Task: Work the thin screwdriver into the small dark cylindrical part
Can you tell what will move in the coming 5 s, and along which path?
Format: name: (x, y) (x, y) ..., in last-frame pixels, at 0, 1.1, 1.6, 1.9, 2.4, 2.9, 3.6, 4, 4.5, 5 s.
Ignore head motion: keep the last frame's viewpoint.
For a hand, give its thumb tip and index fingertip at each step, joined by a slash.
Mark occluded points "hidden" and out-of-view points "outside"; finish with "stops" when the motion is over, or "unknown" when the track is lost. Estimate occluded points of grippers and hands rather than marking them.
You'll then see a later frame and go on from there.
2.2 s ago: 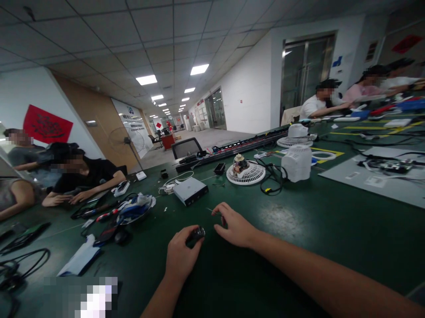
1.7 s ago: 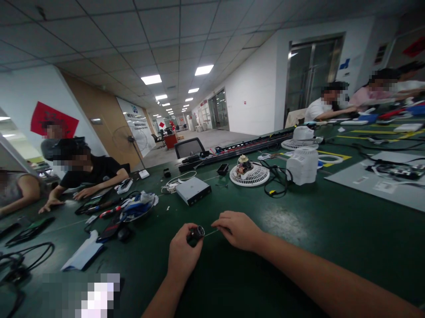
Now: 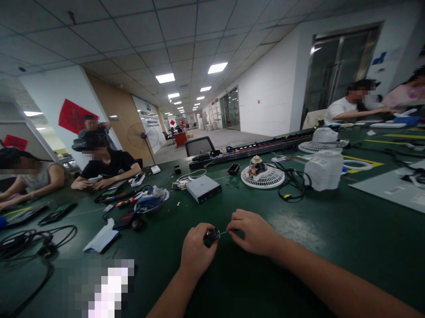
small dark cylindrical part: (212, 235) (213, 235) (211, 236) (212, 238) (213, 237) (214, 242) (215, 244) (215, 241) (209, 235) (211, 236)
left hand: (213, 239)/(216, 232) (212, 239)/(215, 232) (212, 239)/(215, 232) (214, 240)/(216, 232) (213, 240)/(216, 233) (216, 243)/(220, 238) (220, 246)/(222, 240) (220, 246)/(220, 245) (209, 237)/(207, 241) (211, 239)/(210, 241)
right hand: (232, 232)/(228, 232) (232, 233)/(228, 233) (231, 233)/(228, 234) (231, 234)/(228, 234) (232, 233)/(232, 235) (223, 238)/(224, 239) (222, 240)/(225, 238) (222, 238)/(223, 240) (230, 233)/(231, 234) (229, 230)/(226, 230)

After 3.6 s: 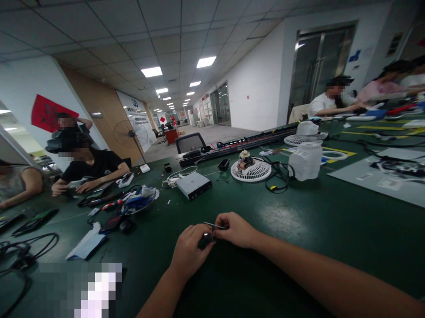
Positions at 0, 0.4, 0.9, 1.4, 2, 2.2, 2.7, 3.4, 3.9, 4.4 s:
small dark cylindrical part: (206, 239) (206, 236) (200, 231) (201, 232) (201, 229) (202, 232) stops
left hand: (211, 240)/(212, 235) (211, 240)/(210, 240) (200, 233)/(198, 237) (202, 235)/(201, 237) (203, 235)/(202, 229) (202, 236)/(201, 233) (203, 240)/(203, 235) (199, 239)/(202, 234) (197, 239)/(202, 228) (200, 238)/(208, 230)
right hand: (213, 234)/(216, 232) (213, 233)/(214, 234) (221, 227)/(222, 228) (220, 224)/(217, 225) (218, 227)/(216, 227) (218, 232)/(215, 230) stops

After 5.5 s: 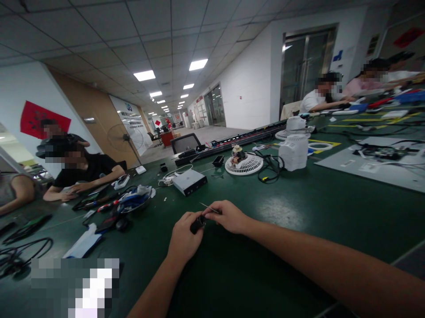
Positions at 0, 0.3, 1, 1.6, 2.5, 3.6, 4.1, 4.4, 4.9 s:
thin screwdriver: (212, 209) (212, 208) (211, 215) (211, 218) (212, 216) (213, 221) (215, 217) (214, 212) (211, 210)
left hand: (200, 226)/(206, 214) (205, 227)/(208, 212) (207, 232)/(207, 219) (203, 227)/(204, 220) (200, 227)/(200, 221) (201, 230)/(202, 223) stops
right hand: (207, 216)/(203, 217) (207, 216)/(206, 215) (209, 220)/(210, 220) (209, 220)/(206, 217) (213, 220)/(208, 220) (214, 225)/(210, 225) (215, 219)/(217, 220) (211, 217)/(215, 219) (208, 224)/(205, 221)

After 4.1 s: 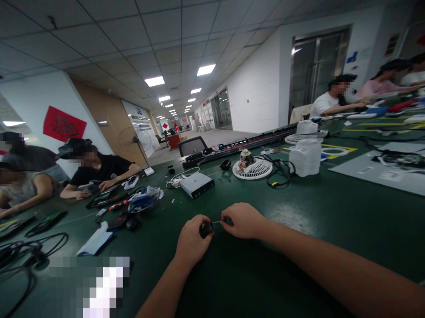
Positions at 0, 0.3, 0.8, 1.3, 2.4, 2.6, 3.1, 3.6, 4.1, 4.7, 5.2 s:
thin screwdriver: (223, 221) (222, 216) (220, 214) (220, 218) (216, 219) (216, 218) (220, 218) (222, 220) (222, 220) (221, 213) (223, 209)
left hand: (209, 232)/(211, 225) (208, 233)/(210, 226) (212, 232)/(212, 227) (213, 233)/(214, 228) (211, 232)/(214, 225) (212, 230)/(212, 221) (207, 228)/(208, 220) (207, 229)/(210, 222) (209, 231)/(213, 224) (210, 228)/(208, 213) (215, 232)/(214, 215)
right hand: (223, 223)/(226, 224) (219, 221)/(223, 224) (216, 227)/(213, 225) (215, 227)/(221, 226) (212, 229)/(218, 232) (213, 224)/(216, 227) (222, 220)/(217, 219) (223, 223)/(219, 222) (223, 224)/(220, 224) (218, 224)/(216, 222) (216, 223)/(216, 222)

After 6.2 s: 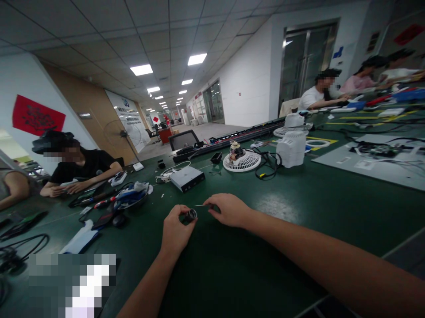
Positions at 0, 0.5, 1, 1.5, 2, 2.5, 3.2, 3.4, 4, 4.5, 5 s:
small dark cylindrical part: (189, 216) (193, 221) (195, 221) (194, 221) (196, 219) (195, 221) (196, 218) (195, 222) (195, 222) (199, 222) (200, 223)
thin screwdriver: (208, 206) (208, 218) (213, 214) (214, 215) (206, 205) (205, 206) (206, 205) (206, 210) (208, 212) (208, 206) (206, 212)
small round metal cap: (193, 214) (199, 218) (212, 226) (206, 220) (200, 213) (201, 216) (201, 217) (201, 218) (203, 218) (204, 220) (205, 222)
left hand: (193, 218)/(191, 212) (197, 221)/(196, 218) (198, 223)/(199, 218) (197, 223)/(197, 217) (202, 221)/(200, 212) (203, 222)/(202, 214) (202, 221)/(201, 216) (204, 223)/(203, 215) (204, 224)/(204, 215) (204, 226)/(205, 216) (205, 226)/(207, 218)
right hand: (210, 211)/(205, 208) (209, 218)/(204, 218) (214, 214)/(215, 216) (214, 228)/(216, 223) (202, 214)/(201, 214) (203, 217)/(201, 215) (201, 217)/(202, 214) (204, 219)/(203, 216) (205, 220)/(206, 218) stops

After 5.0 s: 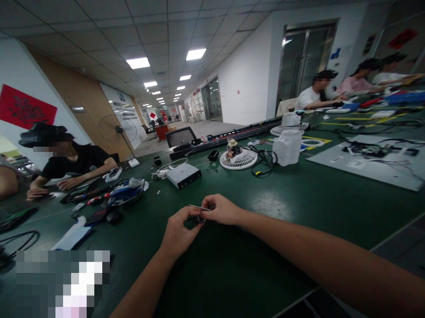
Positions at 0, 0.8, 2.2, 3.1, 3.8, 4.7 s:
small dark cylindrical part: (195, 220) (188, 214) (192, 218) (192, 217) stops
thin screwdriver: (202, 208) (206, 201) (207, 211) (210, 203) (205, 199) (206, 203)
small round metal cap: (201, 218) (194, 211) (197, 216) (209, 223) (199, 208) (195, 213)
left hand: (201, 223)/(202, 215) (195, 217)/(193, 210) (194, 221)/(197, 213) (194, 220)/(198, 211) (197, 220)/(195, 204) (194, 217)/(190, 217)
right hand: (201, 217)/(202, 214) (206, 204)/(205, 204) (207, 211)/(208, 212) (208, 206)/(213, 209) (204, 207)/(199, 207) (204, 206)/(206, 205)

